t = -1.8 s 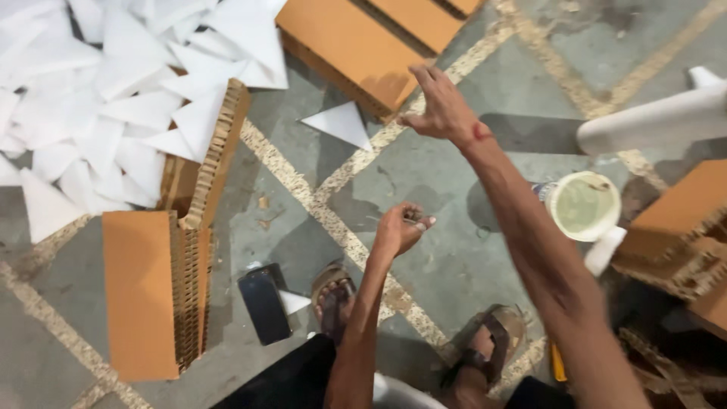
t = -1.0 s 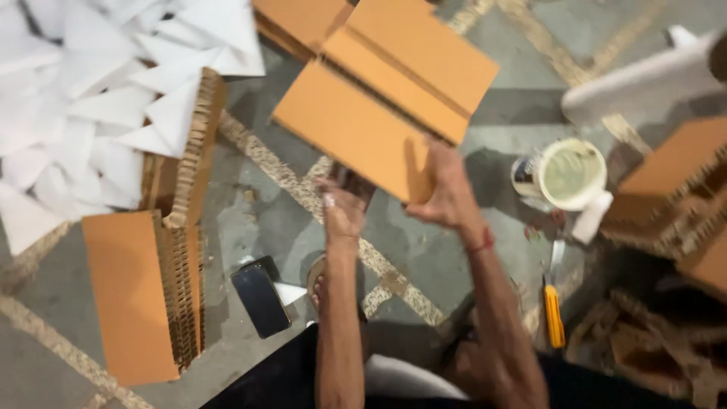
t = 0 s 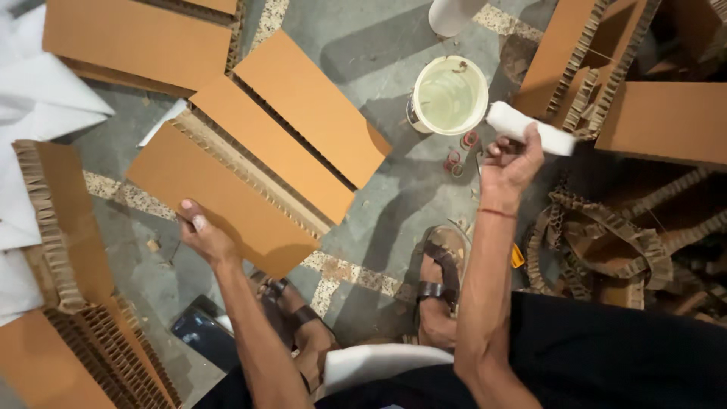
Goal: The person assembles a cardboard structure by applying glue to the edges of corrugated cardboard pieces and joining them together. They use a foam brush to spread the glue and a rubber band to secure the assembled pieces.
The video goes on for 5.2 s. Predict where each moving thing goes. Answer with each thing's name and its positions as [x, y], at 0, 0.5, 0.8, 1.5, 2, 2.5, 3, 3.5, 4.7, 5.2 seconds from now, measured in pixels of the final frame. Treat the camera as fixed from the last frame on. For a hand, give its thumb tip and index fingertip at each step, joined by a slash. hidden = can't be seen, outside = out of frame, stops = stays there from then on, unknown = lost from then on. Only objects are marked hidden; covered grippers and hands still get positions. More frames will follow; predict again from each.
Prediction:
three-panel brown honeycomb cardboard sheet: [264, 153] [263, 150] [260, 151] [259, 153] [264, 153] [252, 157] [244, 159] [248, 160] [253, 168] [254, 177]
white foam strip glue brush: [530, 128] [459, 90] [448, 95] [482, 88] [484, 116] [412, 158] [341, 227] [327, 196] [297, 160] [252, 75]
left hand: [185, 203]/[194, 191] [181, 198]/[194, 189] [177, 196]/[192, 186] [181, 196]/[196, 185] [186, 194]/[206, 189] [180, 196]/[197, 186] [171, 196]/[187, 184] [177, 197]/[192, 186] [190, 194]/[205, 184] [198, 192]/[209, 187]
right hand: [534, 123]/[520, 121] [445, 101]/[458, 86] [436, 107]/[452, 94] [465, 97]/[490, 78] [486, 112]/[484, 115] [421, 161]/[421, 169] [334, 237]/[351, 215] [321, 195]/[309, 189] [300, 180]/[302, 167] [227, 78]/[239, 74]

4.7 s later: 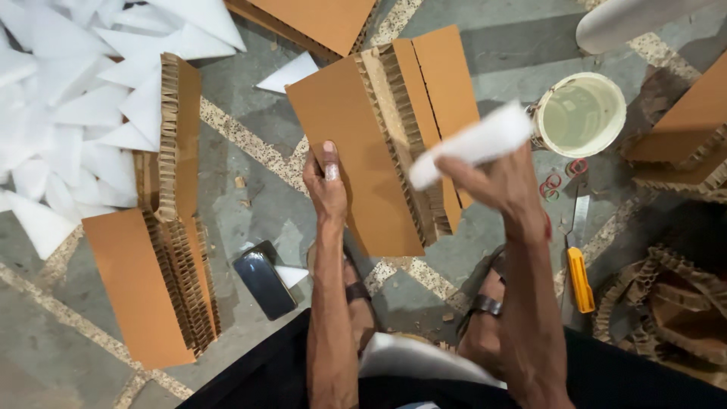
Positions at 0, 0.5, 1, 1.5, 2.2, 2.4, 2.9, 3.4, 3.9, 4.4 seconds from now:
three-panel brown honeycomb cardboard sheet: [392, 139] [389, 148] [408, 142] [390, 143] [399, 156] [396, 147] [399, 153] [405, 154] [397, 157] [405, 157]
white foam strip glue brush: [473, 144] [464, 46] [476, 168] [423, 109] [460, 56] [464, 144] [456, 53] [488, 224] [475, 151] [485, 181]
left hand: [327, 146]/[337, 140] [334, 147]/[339, 145] [340, 152]/[348, 149] [332, 151]/[344, 146] [341, 151]/[351, 150] [339, 153]/[348, 147] [342, 152]/[353, 151] [341, 152]/[355, 152] [345, 148]/[358, 147] [348, 146]/[357, 144]
right hand: [446, 164]/[449, 151] [421, 43]/[427, 42] [453, 187]/[461, 151] [404, 100]/[412, 63] [423, 59]/[439, 50] [436, 152]/[444, 140] [417, 60]/[436, 50] [473, 238]/[458, 228] [444, 143]/[455, 132] [451, 180]/[455, 172]

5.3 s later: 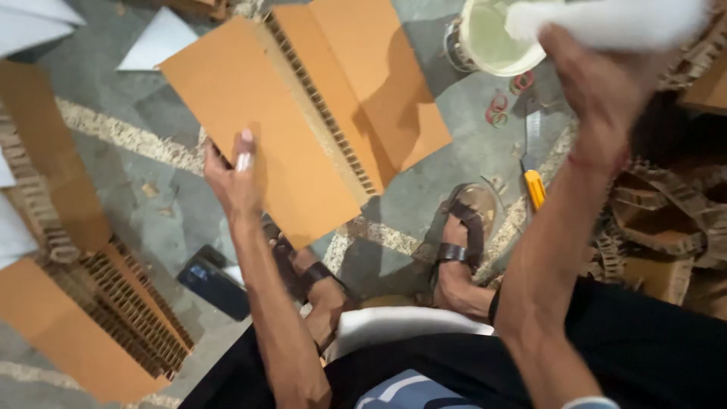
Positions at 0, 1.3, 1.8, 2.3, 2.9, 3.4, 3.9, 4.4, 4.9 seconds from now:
three-panel brown honeycomb cardboard sheet: [312, 108] [325, 90] [324, 94] [323, 96] [306, 71] [312, 84] [312, 78] [312, 81] [320, 71]
white foam strip glue brush: [608, 23] [533, 47] [410, 133] outside [350, 122] [393, 96] [418, 141] [497, 107] outside
left hand: [244, 132]/[235, 124] [249, 111]/[262, 107] [250, 111]/[265, 109] [258, 114]/[268, 114] [222, 104]/[238, 110] [239, 113]/[258, 122] [238, 114]/[256, 114] [247, 118]/[249, 126] [299, 80]/[239, 39]
right hand: [547, 37]/outside [545, 36]/[538, 37] [369, 145]/[367, 136] outside [345, 167]/[327, 142] [388, 148]/[379, 120] [391, 168]/[388, 133] [442, 132]/[460, 98] [497, 14]/outside

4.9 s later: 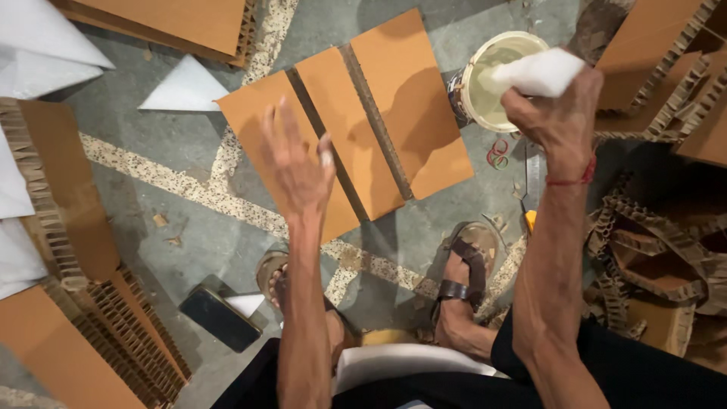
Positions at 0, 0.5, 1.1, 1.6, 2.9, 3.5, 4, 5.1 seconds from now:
three-panel brown honeycomb cardboard sheet: [348, 131] [352, 134] [353, 135] [349, 156] [334, 107] [338, 111] [339, 112] [330, 111]
white foam strip glue brush: [534, 74] [506, 84] [602, 115] [567, 151] [416, 124] [410, 55] [425, 81] [419, 164]
left hand: [327, 137]/[279, 102] [338, 112]/[304, 61] [329, 101]/[309, 47] [306, 125]/[312, 84] [320, 55]/[300, 31] [313, 63]/[308, 38] [313, 70]/[313, 31] [304, 69]/[308, 32]
right hand: [510, 92]/[532, 65] [492, 101]/[519, 86] [595, 111]/[589, 111] [578, 143]/[561, 146] [391, 128]/[401, 116] [373, 53]/[375, 41] [389, 66]/[402, 49] [406, 164]/[425, 155]

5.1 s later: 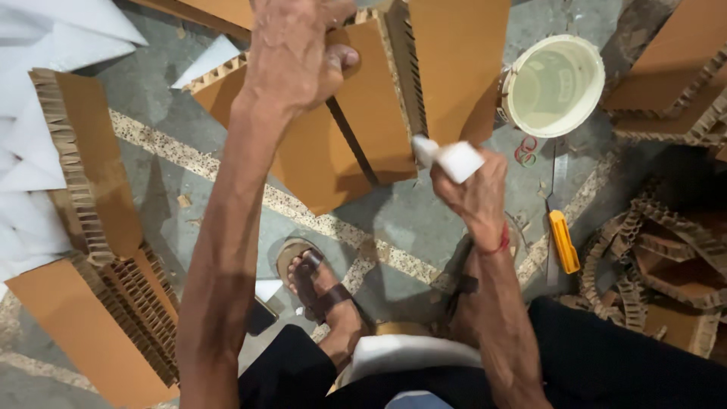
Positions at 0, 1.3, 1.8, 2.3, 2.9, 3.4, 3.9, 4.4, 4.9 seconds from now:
three-panel brown honeycomb cardboard sheet: [363, 97] hidden [347, 81] [347, 78] [348, 74] [353, 78] [349, 88] [342, 62] [369, 98]
white foam strip glue brush: [450, 158] [454, 147] [450, 162] [619, 156] [563, 86] [637, 108] [563, 149] [435, 126] [429, 90]
right hand: [436, 157]/[456, 149] [438, 149]/[443, 143] [439, 170]/[444, 167] [538, 158]/[595, 130] [543, 103]/[569, 88] [615, 109]/[640, 104] [536, 157]/[547, 146] [415, 123]/[431, 108] [391, 95]/[408, 78]

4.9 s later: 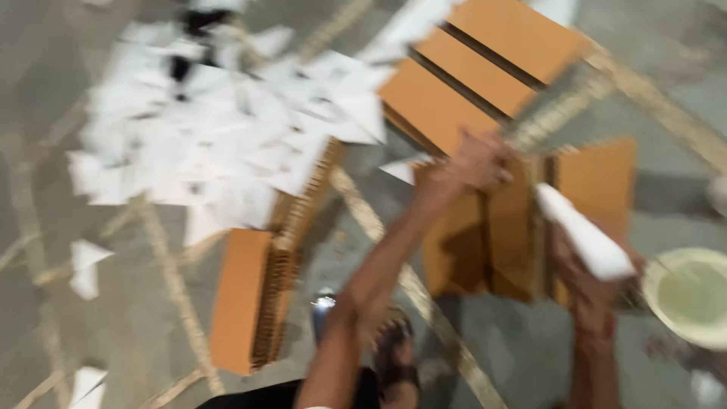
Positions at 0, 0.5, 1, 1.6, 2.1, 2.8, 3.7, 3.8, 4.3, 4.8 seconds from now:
three-panel brown honeycomb cardboard sheet: [520, 227] [496, 213] [499, 216] [497, 217] [502, 226] [512, 238] stops
white foam strip glue brush: [585, 233] [570, 304] [571, 298] [572, 310] outside [705, 296] outside outside [614, 318] [579, 342]
left hand: [500, 178]/[507, 159] [473, 166]/[494, 155] [482, 168]/[498, 156] [481, 168]/[495, 154] [500, 179]/[503, 169] [505, 289]/[518, 246] [514, 303]/[522, 246] [515, 303]/[523, 247] [522, 301]/[523, 248] [514, 296]/[524, 250]
right hand: [553, 224]/[570, 220] [555, 308]/[566, 309] [552, 296]/[562, 291] [553, 306]/[567, 304] [668, 321]/[718, 328] [683, 299]/[696, 286] outside outside [591, 314]/[604, 309] [559, 331]/[569, 327]

